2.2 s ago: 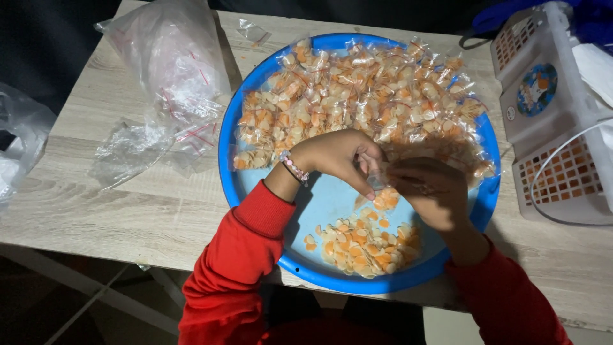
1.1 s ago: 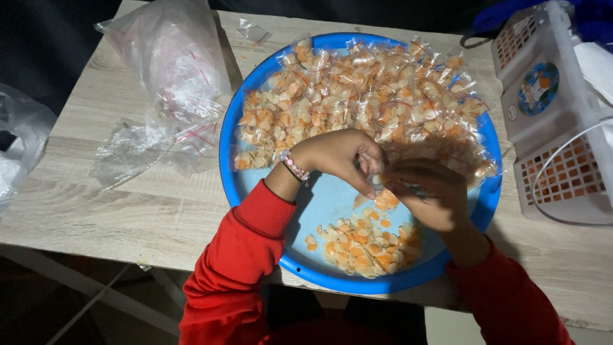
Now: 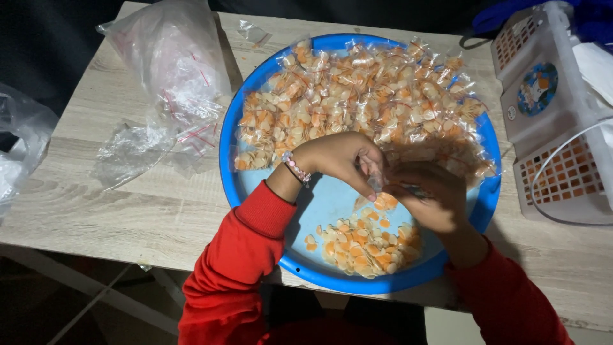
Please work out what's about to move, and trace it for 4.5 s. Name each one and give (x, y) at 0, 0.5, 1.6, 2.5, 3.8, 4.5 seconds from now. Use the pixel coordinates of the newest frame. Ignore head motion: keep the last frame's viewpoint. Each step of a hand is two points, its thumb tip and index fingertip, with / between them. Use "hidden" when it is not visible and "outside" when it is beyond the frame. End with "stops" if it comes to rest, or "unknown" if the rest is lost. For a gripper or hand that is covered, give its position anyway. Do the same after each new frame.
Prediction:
small clear plastic pouch of chips: (374, 180) (376, 182) (371, 154) (374, 159) (380, 179) (376, 158)
left hand: (376, 205)/(379, 185) (379, 207)/(387, 189) (379, 174)/(385, 151) (376, 178)/(384, 157) (383, 202)/(384, 182) (380, 179)/(385, 154)
right hand: (388, 179)/(391, 174) (383, 184)/(385, 181) (367, 237)/(347, 230) (366, 222)/(354, 222) (394, 173)/(387, 176) (369, 213)/(356, 207)

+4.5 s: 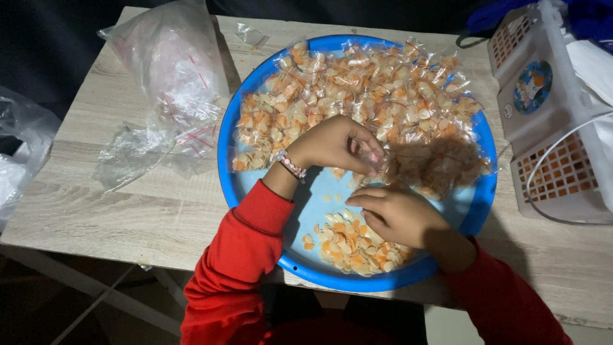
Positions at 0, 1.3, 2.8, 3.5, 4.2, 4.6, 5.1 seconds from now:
small clear plastic pouch of chips: (372, 157) (368, 154) (379, 177) (371, 163) (367, 149) stops
left hand: (376, 178)/(381, 153) (375, 175)/(377, 158) (381, 202)/(374, 184) (377, 181)/(387, 160) (370, 167)/(380, 142) stops
right hand: (366, 211)/(353, 206) (354, 236)/(351, 237) (384, 174)/(386, 168) (401, 168)/(396, 170) (350, 213)/(337, 202) (332, 223)/(324, 212) (321, 255)/(298, 244)

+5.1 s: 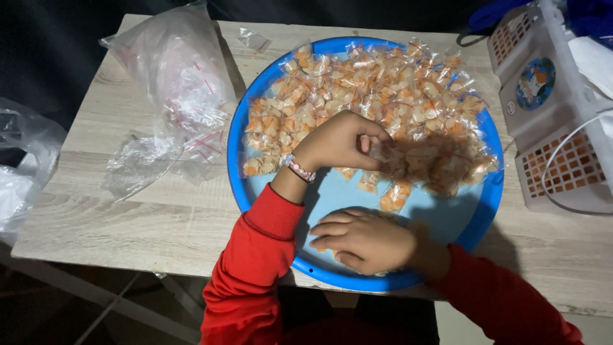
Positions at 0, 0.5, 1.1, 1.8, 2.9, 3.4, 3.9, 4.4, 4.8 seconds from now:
small clear plastic pouch of chips: (379, 151) (380, 154) (384, 177) (391, 178) (399, 179) (398, 175) (399, 176) (384, 151) (384, 147)
heap of loose orange and white chips: (371, 254) (366, 259) (381, 247) stops
left hand: (383, 168)/(388, 145) (384, 172)/(387, 151) (389, 202)/(394, 182) (403, 204)/(426, 148) (410, 203)/(433, 128) (407, 202)/(430, 128) (408, 202)/(430, 126) (401, 168)/(413, 93) (396, 160)/(401, 88)
right hand: (337, 256)/(313, 246) (341, 242)/(332, 247) (390, 169)/(394, 160) (401, 173)/(400, 163) (396, 173)/(399, 165) (394, 177)/(399, 169) (410, 170)/(405, 165) (401, 184)/(399, 181) (382, 229)/(365, 223)

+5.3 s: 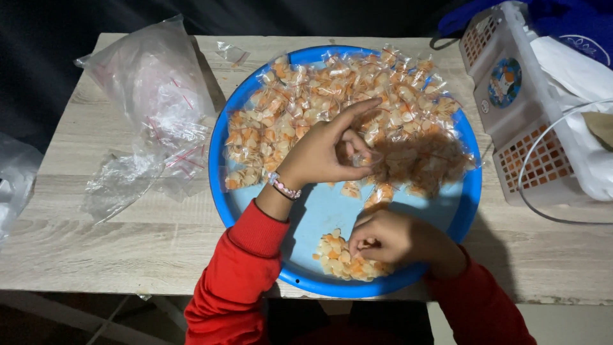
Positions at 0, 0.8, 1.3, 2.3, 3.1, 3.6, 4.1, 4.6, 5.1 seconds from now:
small clear plastic pouch of chips: (364, 159) (374, 179) (372, 180) (364, 169) (361, 150) (353, 136) stops
small clear packet of orange and white chips: (379, 196) (379, 196) (379, 196) (379, 196) (379, 196) (379, 196) (375, 212) hidden hidden
left hand: (371, 170)/(377, 103) (372, 200)/(395, 136) (374, 202)/(397, 140) (381, 194)/(398, 138) (363, 167)/(378, 143) (360, 151)/(368, 125) (358, 151)/(367, 124) (357, 150)/(363, 122) (356, 150)/(363, 119)
right hand: (358, 254)/(354, 256) (389, 170)/(390, 156) (384, 177)/(385, 165) (380, 181)/(373, 181) (390, 171)/(389, 168) (390, 184)/(389, 174) (391, 197)/(389, 188) (401, 168)/(405, 170) (392, 178)/(394, 170)

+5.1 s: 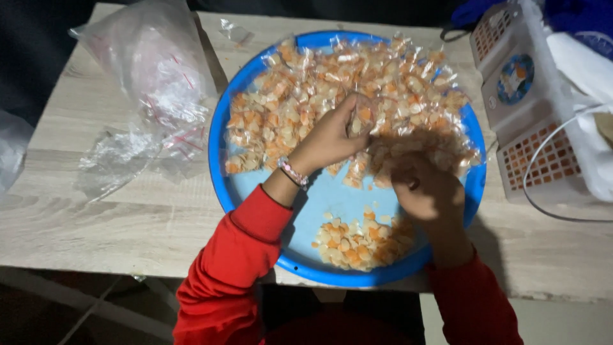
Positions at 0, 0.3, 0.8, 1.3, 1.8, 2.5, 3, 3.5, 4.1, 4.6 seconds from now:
small clear plastic pouch of chips: (361, 120) (362, 121) (364, 120) (367, 122) (368, 131) (374, 177) (370, 186) (371, 188) (373, 186) (374, 173)
left hand: (367, 138)/(376, 106) (367, 127)/(376, 96) (375, 133)/(379, 100) (379, 140)/(381, 109) (383, 150)/(375, 137) (380, 193)/(387, 179) (374, 208)/(378, 195) (373, 211)/(375, 197) (372, 210)/(376, 195) (379, 192)/(390, 168)
right hand: (399, 169)/(401, 161) (376, 202)/(369, 193) (380, 211)/(367, 204) (393, 206)/(379, 193) (387, 247)/(386, 227) (395, 212)/(399, 199) (382, 182)/(385, 168) (379, 183)/(384, 169) (399, 180)/(381, 167) (367, 236)/(360, 212)

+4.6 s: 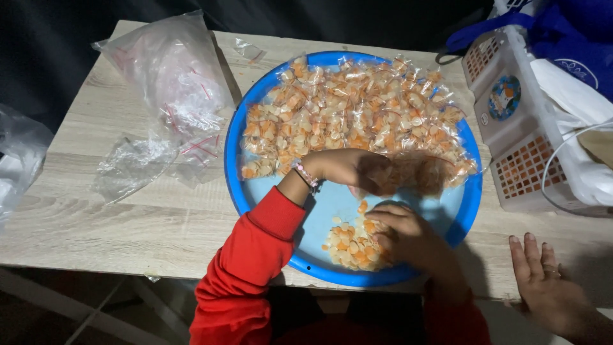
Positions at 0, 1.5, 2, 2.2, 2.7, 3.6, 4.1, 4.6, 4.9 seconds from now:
small clear plastic pouch of chips: (383, 178) (385, 186) (382, 181) (383, 176) (371, 176) (331, 158) (329, 159) (310, 168) (299, 174)
left hand: (389, 195)/(397, 174) (387, 208)/(384, 200) (395, 202)/(392, 193) (395, 196)/(396, 184) (383, 191)/(376, 174) (347, 166)/(334, 153) (345, 158)/(327, 149) (328, 137)/(314, 134) (273, 101)/(267, 100)
right hand: (377, 237)/(369, 215) (399, 177)/(401, 170) (391, 181)/(381, 173) (396, 179)/(390, 170) (378, 192)/(369, 175) (360, 222)/(341, 203) (345, 240)/(330, 224) (340, 239)/(330, 220) (337, 243)/(329, 221)

